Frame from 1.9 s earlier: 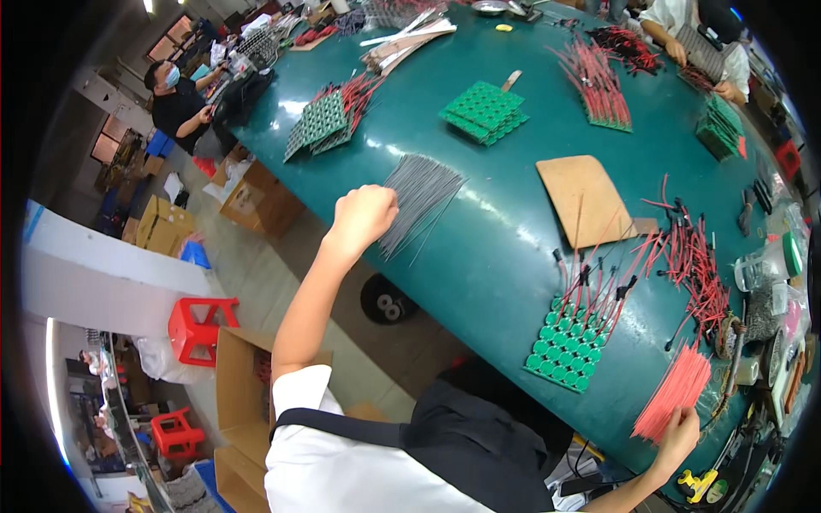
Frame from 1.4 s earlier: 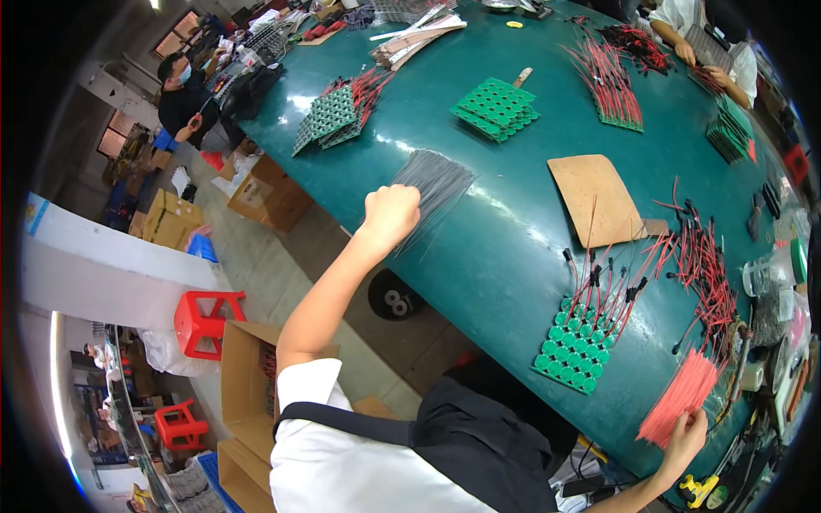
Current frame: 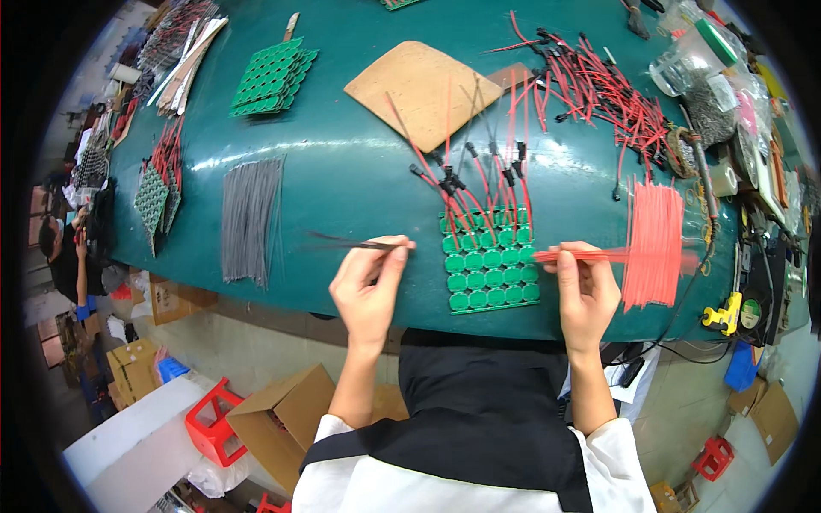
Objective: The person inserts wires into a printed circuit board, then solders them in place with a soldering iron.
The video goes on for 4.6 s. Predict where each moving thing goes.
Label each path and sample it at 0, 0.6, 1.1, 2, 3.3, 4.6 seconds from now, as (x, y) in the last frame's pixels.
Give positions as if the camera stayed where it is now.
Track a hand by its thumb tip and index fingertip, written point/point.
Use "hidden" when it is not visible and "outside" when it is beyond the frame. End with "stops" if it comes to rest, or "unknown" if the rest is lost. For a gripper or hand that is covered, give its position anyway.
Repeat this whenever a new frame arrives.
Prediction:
small bunch of black wires: (359, 244) (389, 225) (398, 225) (431, 197) (410, 228) (429, 241)
small bunch of red wires: (605, 255) (516, 228) (517, 232) (539, 219) (560, 220) (568, 221)
left hand: (396, 250)/(394, 241) (431, 249)/(426, 241) (431, 249)/(427, 239) (438, 250)/(432, 233) (450, 247)/(443, 243) (473, 245)/(466, 238)
right hand: (560, 254)/(561, 247) (471, 247)/(475, 236) (470, 248)/(474, 236) (487, 243)/(494, 231) (512, 242)/(515, 233) (518, 242)/(530, 231)

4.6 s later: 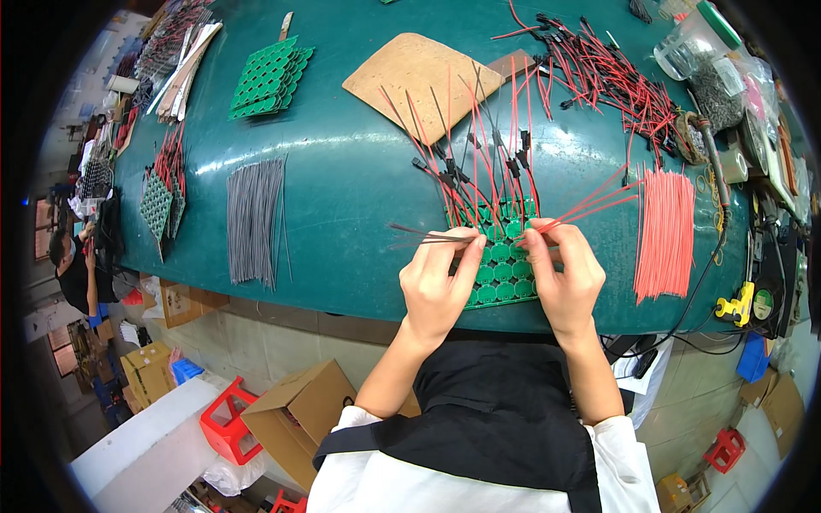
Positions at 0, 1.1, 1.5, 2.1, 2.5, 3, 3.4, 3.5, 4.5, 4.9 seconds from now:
small bunch of black wires: (436, 236) (454, 233) (472, 237) (477, 209) (445, 202) (412, 221) (411, 219) (410, 220) (458, 243) (466, 238)
small bunch of red wires: (577, 213) (559, 208) (542, 200) (584, 218) (572, 213) (580, 200) (573, 213) (573, 210) hidden hidden
single black wire: hidden hidden hidden hidden hidden hidden hidden hidden (580, 238) (599, 240)
left hand: (480, 239)/(474, 232) (497, 238)/(491, 231) (501, 238)/(496, 228) (502, 233)/(494, 201) (503, 243)/(497, 222) (466, 241)/(461, 233) (464, 238)/(460, 230) (465, 239)/(460, 231) (498, 244)/(494, 229) (499, 241)/(494, 230)
right hand: (527, 235)/(538, 224) (526, 234)/(533, 225) (525, 235)/(534, 221) (544, 229)/(553, 222) (541, 230)/(552, 220) (548, 245)/(558, 234) (544, 246)/(554, 238) (544, 246)/(555, 238) (557, 238)/(567, 239) (551, 243)/(561, 238)

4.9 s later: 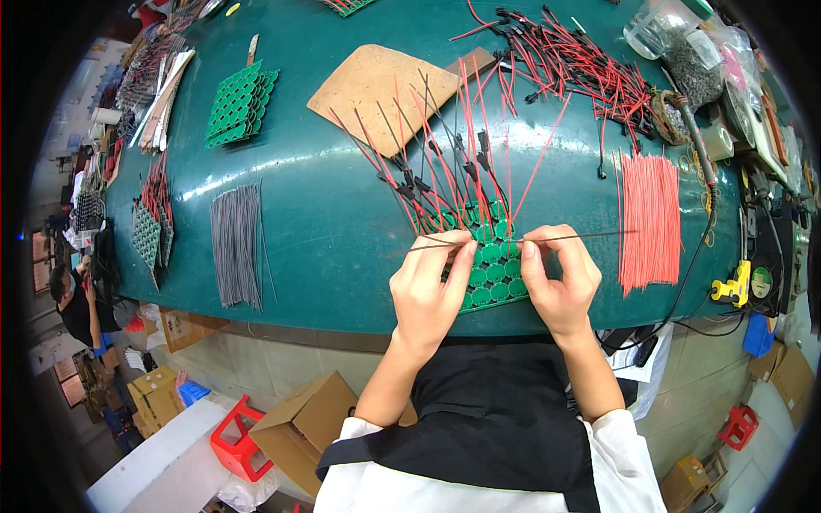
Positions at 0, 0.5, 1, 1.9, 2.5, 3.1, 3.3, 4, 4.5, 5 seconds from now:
small bunch of black wires: (436, 246) (449, 235) hidden hidden hidden hidden hidden hidden hidden hidden
single black wire: (573, 236) (560, 228) (556, 226) hidden hidden hidden hidden hidden hidden hidden
red and black connector lead: (602, 147) (602, 147) (602, 147) (603, 143) (542, 291) (451, 271) (445, 275) (461, 265) (471, 253) (478, 250)
red and black connector lead: hidden hidden hidden hidden hidden hidden hidden (623, 248) (597, 269) (621, 246)
left hand: (471, 246)/(464, 236) (472, 244)/(467, 223) (478, 239)/(468, 194) (497, 247)/(477, 217) (482, 297)/(497, 276) (473, 265)/(472, 253) (469, 264)/(466, 253) (483, 256)/(480, 245) (485, 250)/(481, 244) (488, 249)/(482, 250)
right hand: (524, 243)/(533, 238) (524, 239)/(531, 235) (520, 236)/(527, 232) (604, 172)/(615, 174) (548, 315)/(560, 317) (597, 103)/(594, 81) (571, 104)/(565, 86) (620, 249)/(629, 240) (574, 254)/(575, 240) (594, 265)/(601, 245)

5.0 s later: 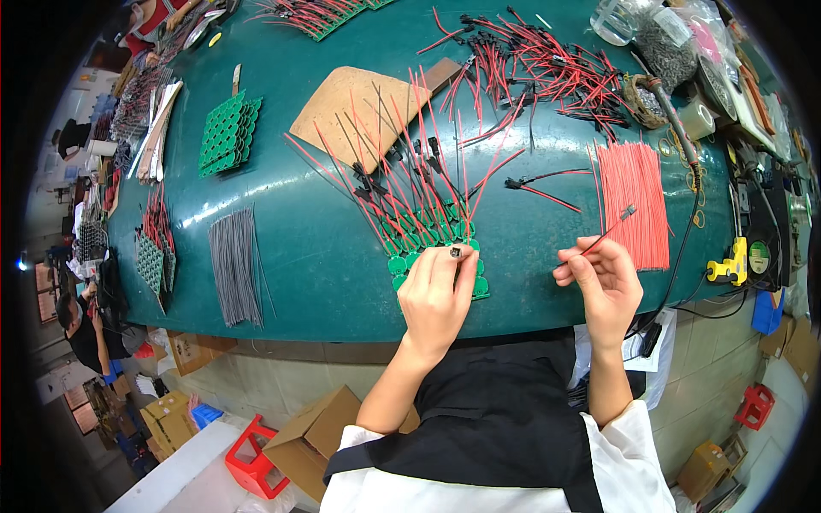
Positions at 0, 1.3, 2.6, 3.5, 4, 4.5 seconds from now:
red and black connector lead: (600, 236) (414, 265) (443, 258) hidden hidden hidden
red and black connector lead: (543, 194) (546, 193) (567, 200) (398, 266) (400, 267) (417, 248)
red and black connector lead: (555, 173) (555, 173) (555, 173) (556, 172) (596, 169) (591, 202)
left hand: (470, 253)/(463, 254) (444, 259)/(439, 249) (455, 257)/(445, 248) (430, 265)/(423, 255) (428, 262)/(422, 256) (436, 260)/(425, 259)
right hand: (574, 258)/(580, 238) (578, 209)/(585, 199) (570, 248)/(570, 246) (586, 170)/(586, 165) (602, 203)/(596, 184) (596, 251)/(578, 240)

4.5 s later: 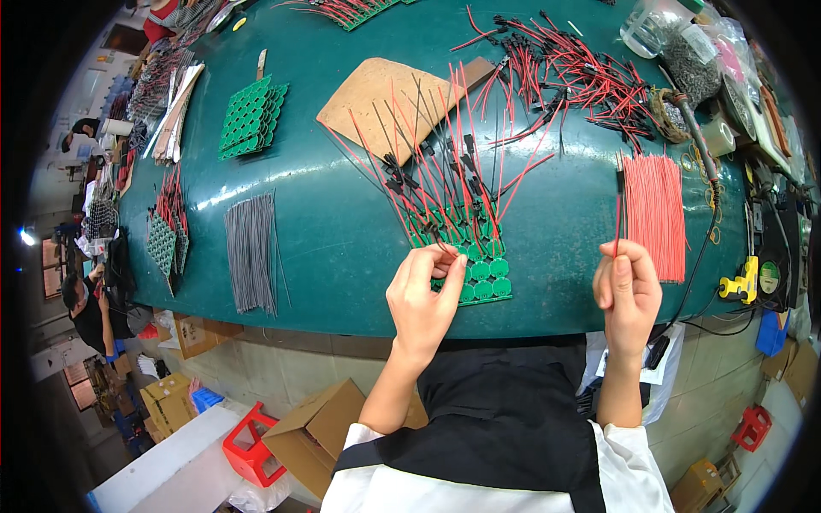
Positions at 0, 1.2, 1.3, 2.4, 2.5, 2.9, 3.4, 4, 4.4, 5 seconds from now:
red and black connector lead: (620, 212) (406, 262) (403, 264) hidden hidden hidden hidden hidden hidden hidden
red and black connector lead: hidden (538, 180) (561, 187) (427, 297) (408, 302) (381, 271) (384, 273) (389, 267) (389, 269) (393, 231)
red and black connector lead: hidden hidden hidden hidden hidden hidden (574, 144) (568, 199) (555, 199) (533, 211)
left hand: (460, 258)/(449, 256) (438, 263)/(430, 253) (436, 262)/(430, 253) (467, 301)/(457, 277) (464, 307)/(456, 286) (420, 267)/(412, 254) (421, 266)/(413, 257) (422, 265)/(413, 262) (422, 266)/(412, 260) (424, 262)/(399, 243)
right hand: (619, 260)/(602, 248) (574, 193)/(582, 189) (593, 211)/(602, 210) (490, 301)/(495, 292) (476, 304)/(477, 296) (568, 150)/(587, 145) (587, 171)/(596, 175) (581, 233)/(587, 240) (571, 234)/(578, 232) (630, 227)/(641, 227)

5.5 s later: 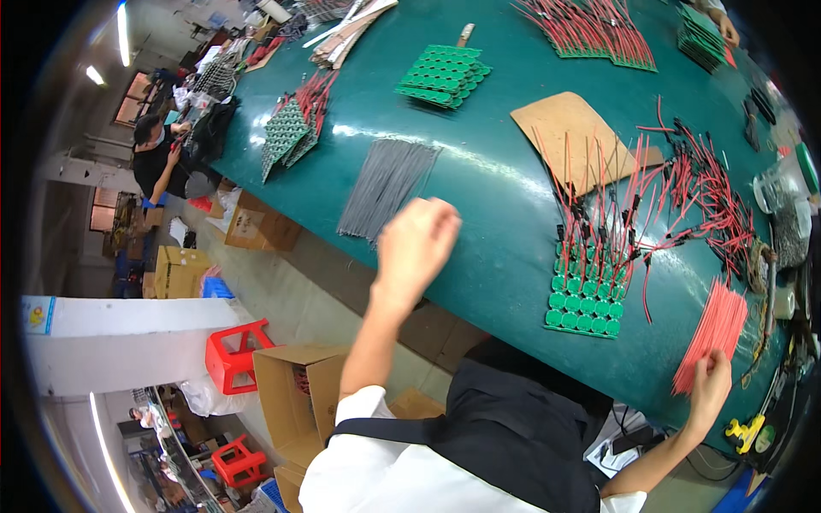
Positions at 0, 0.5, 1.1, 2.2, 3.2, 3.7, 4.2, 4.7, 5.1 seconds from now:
small bunch of black wires: hidden (385, 199) (382, 227) (504, 253) (543, 264) (523, 264) (531, 269) (560, 271) (544, 281)
small bunch of red wires: hidden hidden (712, 375) (616, 279) (630, 283) (622, 281) (613, 269) (640, 282) (617, 287)
left hand: (453, 222)/(446, 218) (384, 205)/(374, 204) (385, 207)/(386, 201) (536, 281)/(538, 271) (542, 282)/(543, 271) (554, 284)/(550, 278) (557, 286)/(553, 278) (566, 288)/(568, 267) (573, 290)/(573, 281)
right hand: (708, 358)/(713, 356) (716, 358)/(717, 362) (689, 354)/(690, 347) (572, 287)/(581, 284) (584, 292)/(594, 289) (580, 291)/(591, 286) (587, 294)/(600, 274) (597, 294)/(609, 284) (594, 293)/(606, 282)

